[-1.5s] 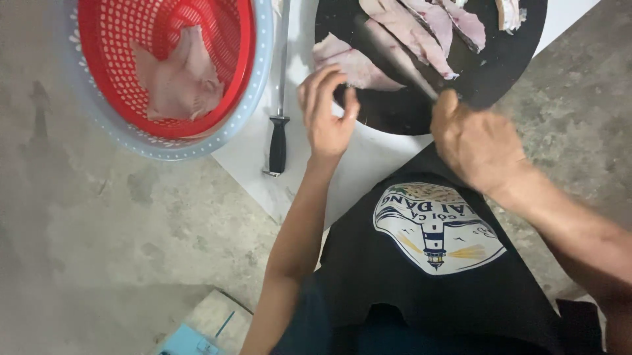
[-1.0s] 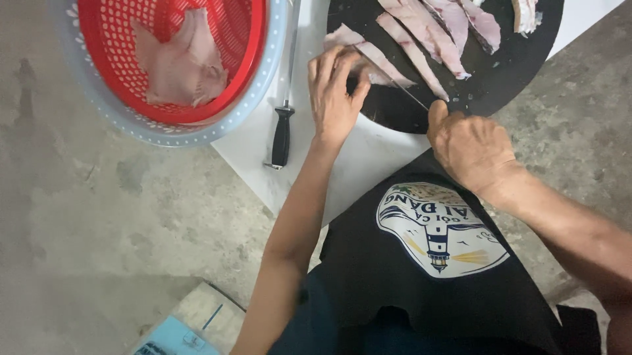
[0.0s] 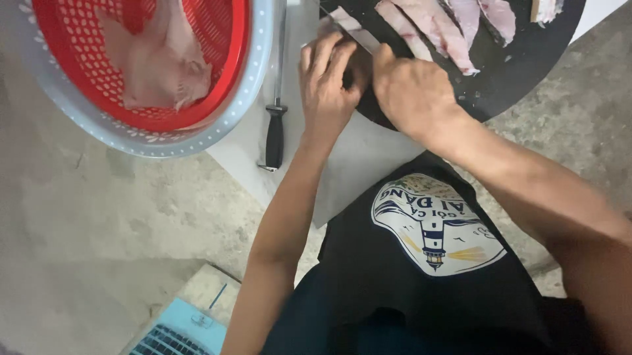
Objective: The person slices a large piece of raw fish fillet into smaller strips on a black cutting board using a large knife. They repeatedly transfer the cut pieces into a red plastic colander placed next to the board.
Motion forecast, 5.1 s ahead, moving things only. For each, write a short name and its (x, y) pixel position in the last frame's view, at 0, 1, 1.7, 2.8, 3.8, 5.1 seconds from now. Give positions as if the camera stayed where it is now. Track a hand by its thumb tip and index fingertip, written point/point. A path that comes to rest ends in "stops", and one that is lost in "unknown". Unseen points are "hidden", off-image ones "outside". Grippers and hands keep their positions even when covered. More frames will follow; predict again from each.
large knife: (355, 39) (410, 83) (407, 72) (376, 54) (543, 77) (552, 119)
small fish fillet piece: (348, 34) (365, 52) (364, 49) (357, 46) (399, 59) hidden
bunch of fish strips: (446, 26) (446, 26) (446, 26) (446, 26) (439, 2) outside
left hand: (360, 70)/(354, 49) (365, 71)/(359, 54) (352, 69)/(346, 54) (364, 72)/(359, 54) (380, 52)/(420, 19) outside
right hand: (394, 75)/(397, 70) (452, 131)/(459, 128) (450, 118)/(459, 117) (416, 103)/(421, 96) (533, 143)/(545, 153) (532, 170)/(542, 176)

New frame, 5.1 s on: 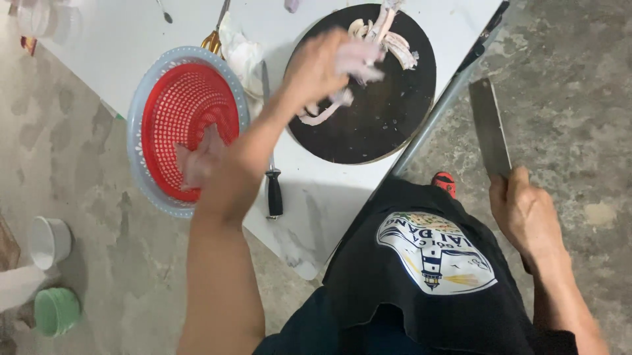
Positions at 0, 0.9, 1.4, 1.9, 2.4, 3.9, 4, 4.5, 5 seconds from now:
large knife: (492, 136) (478, 153) (467, 165) (463, 139) (441, 138) (431, 130) (433, 126) (447, 130) (373, 129)
large fish fillet: (200, 160) (200, 160) (200, 160) (211, 169) (201, 154) (357, 119) (359, 118) (351, 117) (349, 113)
thin curved fish strip: (322, 115) (327, 135) hidden hidden hidden hidden hidden hidden hidden
left hand: (346, 76)/(347, 37) (313, 146)/(312, 140) outside (224, 154)/(196, 139) (219, 145)/(197, 131) (376, 107)/(373, 76) (377, 109)/(379, 82) (361, 101)/(368, 86) (353, 127)/(348, 116)
right hand: (496, 182)/(511, 186) (490, 196)/(504, 197) (472, 207)/(485, 208) (484, 187)/(502, 196) (458, 184)/(478, 196) (450, 178)/(464, 178) (450, 175)/(466, 176) (459, 179)/(478, 180) (408, 180)/(398, 143)

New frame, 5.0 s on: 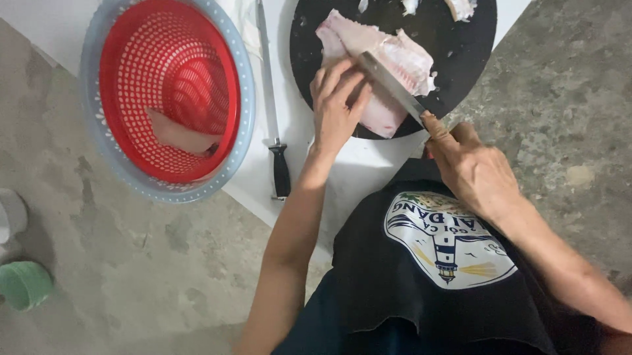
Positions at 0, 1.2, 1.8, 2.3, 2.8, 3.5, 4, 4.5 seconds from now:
large knife: (397, 91) (379, 76) (380, 68) (374, 55) (377, 54) (392, 77) (381, 55) (387, 42)
large fish fillet: (375, 71) (363, 73) (368, 67) (361, 60) (354, 67) (363, 69) (361, 67) (358, 64)
right hand: (435, 151)/(428, 108) (408, 128)/(403, 96) (402, 119)/(398, 86) (407, 114)/(396, 75) (404, 105)/(399, 73) (419, 132)/(414, 102) (410, 103)/(403, 69) (414, 84)/(407, 53)

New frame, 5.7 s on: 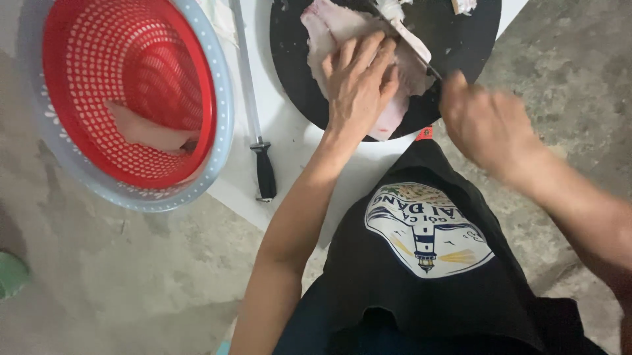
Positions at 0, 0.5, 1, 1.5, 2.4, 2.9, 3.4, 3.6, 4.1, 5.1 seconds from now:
large knife: (411, 47) (404, 44) (421, 57) (444, 25) (460, 74) (433, 103) (434, 91) (432, 86) (434, 83) (377, 17)
large fish fillet: (367, 61) (356, 65) (365, 75) (362, 79) (363, 74) (363, 74) (363, 69) (363, 67) (364, 70) (354, 73)
narrow fish trimming: (414, 41) (414, 41) (431, 56) (433, 27) (442, 20) (442, 20) (442, 20) (442, 20) (442, 20) (429, 20)
left hand: (392, 74)/(389, 43) (388, 74)/(384, 43) (373, 56)/(343, 21) (334, 95)/(316, 92) (392, 80)/(389, 58) (417, 133)/(415, 108) (418, 121)/(408, 98) (419, 121)/(410, 99) (420, 118)/(406, 94) (413, 111)/(394, 90)
right hand: (454, 99)/(464, 99) (448, 94)/(456, 85) (475, 100)/(478, 83) (473, 72)/(489, 73) (498, 125)/(504, 109) (482, 157)/(474, 117) (464, 147)/(456, 110) (461, 145)/(454, 105) (465, 140)/(456, 102) (411, 60)/(407, 34)

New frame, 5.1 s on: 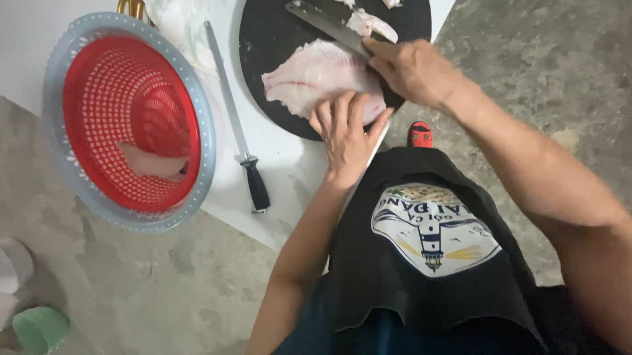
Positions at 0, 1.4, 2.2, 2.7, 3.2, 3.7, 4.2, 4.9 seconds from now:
large knife: (336, 32) (369, 47) (366, 80) (365, 82) (317, 61) (331, 69) (341, 71) (312, 64)
large fish fillet: (324, 83) (324, 92) (305, 85) (309, 84) (307, 84) (305, 89) (301, 89) (295, 99)
left hand: (385, 110)/(362, 93) (361, 116)/(353, 87) (344, 91)/(337, 79) (347, 95)/(337, 78) (350, 107)/(333, 81) (344, 101)/(328, 82) (343, 101)/(331, 86) (337, 107)/(320, 97)
right hand: (373, 64)/(367, 42) (400, 84)/(389, 57) (423, 110)/(433, 107) (418, 106)/(430, 107) (372, 89)/(374, 81) (387, 105)/(376, 83) (393, 98)/(401, 93) (369, 68)/(374, 62)

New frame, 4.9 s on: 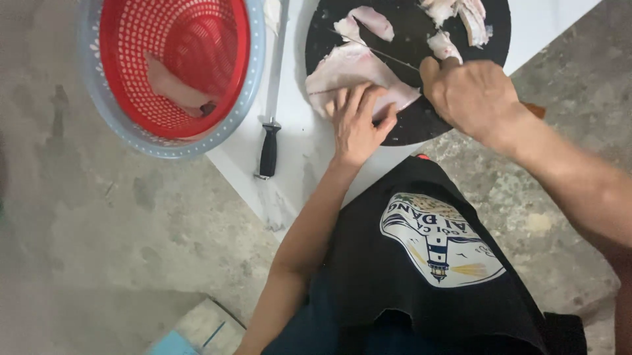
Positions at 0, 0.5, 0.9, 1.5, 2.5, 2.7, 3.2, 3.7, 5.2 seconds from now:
large knife: (387, 55) (392, 44) (350, 25) (416, 100) (402, 85) (373, 56) (409, 84) (407, 67) (393, 81)
large fish fillet: (355, 83) (353, 80) (353, 78) (362, 78) (373, 81) (366, 79) (368, 81) stops
ragged fish trimming: (365, 22) (400, 11) (408, 17) (408, 17) (408, 17) (408, 17) (408, 17) (408, 17) hidden
left hand: (393, 106)/(382, 91) (393, 106)/(383, 90) (394, 108)/(384, 89) (394, 104)/(395, 88) (401, 112)/(397, 90) (397, 119)/(394, 88) (401, 105)/(396, 88) (381, 111)/(375, 92) (389, 108)/(392, 86)
right hand: (441, 80)/(448, 76) (440, 71)/(455, 67) (403, 61)/(406, 54) (468, 140)/(474, 143) (442, 128)/(445, 126) (413, 103)/(418, 93) (452, 126)/(458, 121) (449, 107)/(452, 101) (435, 121)/(436, 121)

